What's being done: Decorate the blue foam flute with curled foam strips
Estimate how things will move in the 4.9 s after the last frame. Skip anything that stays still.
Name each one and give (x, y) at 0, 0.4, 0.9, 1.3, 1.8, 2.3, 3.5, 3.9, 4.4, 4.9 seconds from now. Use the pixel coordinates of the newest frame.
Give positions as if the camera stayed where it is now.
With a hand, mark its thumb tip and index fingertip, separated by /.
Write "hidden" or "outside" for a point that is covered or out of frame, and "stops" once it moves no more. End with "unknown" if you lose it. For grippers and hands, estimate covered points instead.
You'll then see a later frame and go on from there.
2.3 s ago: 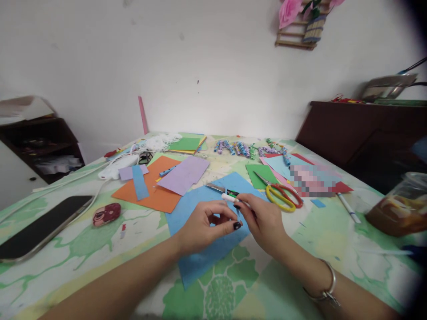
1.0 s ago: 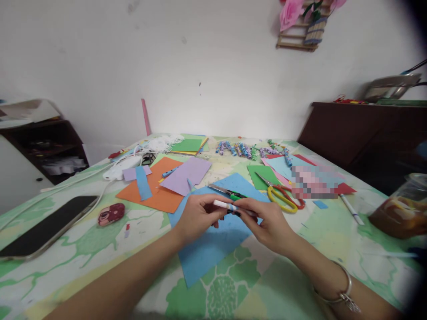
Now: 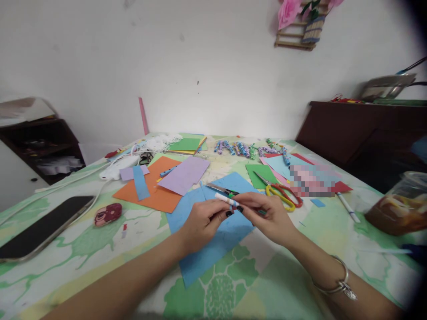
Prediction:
white pen: (234, 204) (232, 209) (232, 212) (231, 212) (227, 206) (226, 202) (224, 198) (226, 197) (229, 203) (226, 201)
thin blue foam strip: (231, 204) (233, 209) (234, 212) (234, 212) (231, 206) (233, 205) (231, 207) (229, 209) (226, 202) (220, 200)
left hand: (230, 212)/(234, 218) (231, 209)/(232, 204) (231, 214)/(233, 212) (230, 216)/(233, 212) (229, 209)/(224, 190) (233, 212)/(233, 210) (233, 210)/(235, 211) (230, 202)/(236, 201) (224, 207)/(228, 199) (214, 203)/(217, 201)
right hand: (240, 208)/(233, 202) (237, 213)/(237, 215) (236, 218)/(238, 214) (238, 211)/(239, 213) (236, 210)/(230, 207) (241, 211)/(234, 203) (241, 203)/(229, 197) (238, 204)/(229, 201) (239, 204)/(230, 204) (238, 205)/(231, 205)

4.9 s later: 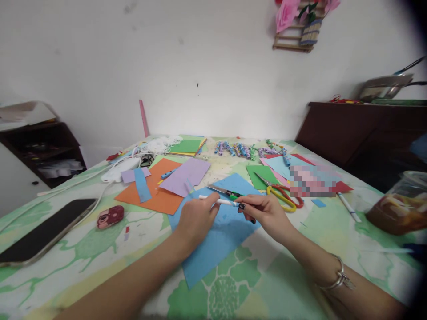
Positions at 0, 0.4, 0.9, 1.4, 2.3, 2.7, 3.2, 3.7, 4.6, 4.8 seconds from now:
white pen: (228, 203) (246, 190) (244, 191) (236, 208) (234, 201) (240, 213) (238, 191) (232, 198) stops
thin blue foam strip: (222, 201) (229, 196) (239, 205) (237, 201) (220, 211) (228, 199) (230, 194) (226, 214) (233, 205) (229, 203)
left hand: (216, 204)/(219, 203) (221, 203)/(219, 208) (237, 224)/(239, 226) (215, 200)/(223, 191) (227, 202)/(232, 201) (224, 202)/(233, 191) (229, 208)/(231, 206) (234, 209)/(238, 210) (233, 212)/(231, 211) (229, 202)/(226, 208)
right hand: (240, 206)/(232, 206) (256, 197)/(251, 193) (251, 193)/(244, 191) (249, 204)/(243, 204) (244, 208)/(236, 205) (242, 216)/(237, 220) (250, 203)/(240, 199) (243, 203)/(235, 202) (247, 203)/(235, 199) (247, 204)/(235, 198)

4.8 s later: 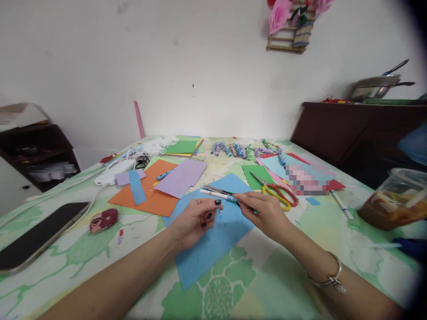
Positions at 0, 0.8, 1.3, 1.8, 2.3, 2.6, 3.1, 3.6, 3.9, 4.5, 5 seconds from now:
white pen: (227, 197) (226, 208) (226, 205) (226, 206) (225, 206) (224, 210) (225, 208) (225, 205) stops
thin blue foam strip: (223, 204) (224, 208) (224, 205) (219, 213) (220, 203) (223, 208) (221, 204) (223, 206) (220, 211) (224, 205) (224, 204)
left hand: (223, 202)/(220, 209) (226, 211)/(226, 206) (217, 209)/(226, 204) (213, 217)/(229, 207) (219, 205)/(222, 206) (220, 207)/(223, 210) (222, 203)/(215, 192) (224, 208)/(222, 208) (213, 216)/(219, 211) (224, 203)/(218, 195) (220, 206)/(223, 203)
right hand: (241, 204)/(230, 198) (236, 215)/(227, 210) (236, 213)/(227, 206) (240, 213)/(228, 205) (239, 212)/(226, 206) (235, 217)/(224, 211) (239, 212)/(224, 206) (241, 210)/(227, 203) stops

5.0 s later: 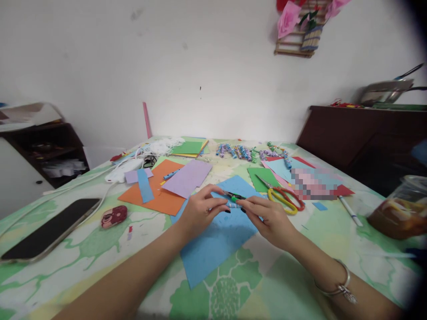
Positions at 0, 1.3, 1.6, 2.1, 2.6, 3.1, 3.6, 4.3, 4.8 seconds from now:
white pen: (233, 205) (234, 210) (233, 209) (233, 211) (233, 211) (229, 216) (236, 210) (236, 214) (242, 219)
thin blue foam strip: (232, 205) (229, 212) (230, 209) (232, 211) (232, 211) (228, 216) (232, 212) stops
left hand: (227, 207)/(229, 204) (230, 216)/(230, 217) (229, 212)/(231, 205) (229, 213)/(228, 213) (230, 212)/(227, 210) (224, 220)/(229, 214) (229, 215)/(241, 210) (228, 217)/(243, 218) (234, 223)/(241, 217)
right hand: (248, 209)/(234, 204) (248, 210)/(236, 208) (248, 210)/(235, 210) (244, 213)/(231, 211) (244, 210)/(231, 206) (245, 221)/(229, 213) (244, 212)/(239, 199) (243, 211)/(247, 233) (240, 218)/(246, 231)

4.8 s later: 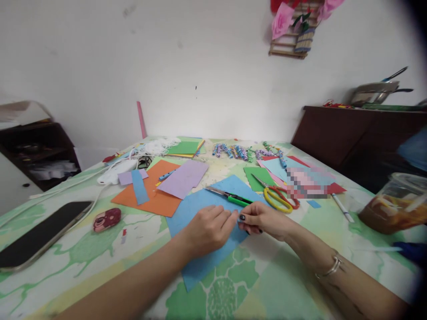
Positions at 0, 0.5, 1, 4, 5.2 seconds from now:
white pen: (238, 219) (231, 216) (231, 221) (220, 207) (232, 203)
thin blue foam strip: (229, 215) (231, 216) (230, 221) (217, 213) (231, 202)
left hand: (231, 223)/(238, 217) (223, 218)/(231, 226) (230, 228)/(229, 234) (228, 202)/(230, 205) (225, 211)/(233, 206)

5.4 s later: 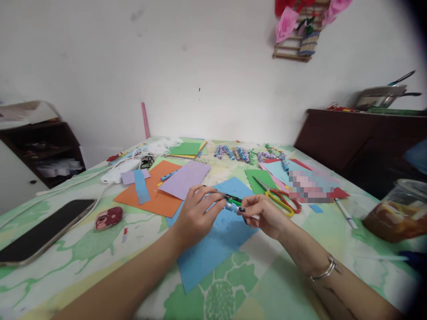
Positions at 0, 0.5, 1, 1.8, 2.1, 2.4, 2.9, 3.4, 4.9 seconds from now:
left hand: (220, 208)/(230, 206) (223, 210)/(223, 213) (227, 213)/(228, 212) (226, 210)/(225, 206) (224, 208)/(224, 211) (224, 211)/(224, 210) (218, 214)/(220, 211) (224, 210)/(226, 201) (228, 223)/(220, 221)
right hand: (238, 213)/(243, 214) (237, 215)/(243, 213) (237, 215)/(243, 216) (236, 215)/(236, 214) (234, 213)/(233, 210) (237, 209)/(232, 208) (234, 212)/(228, 207) (235, 209)/(227, 204) (239, 208)/(233, 212)

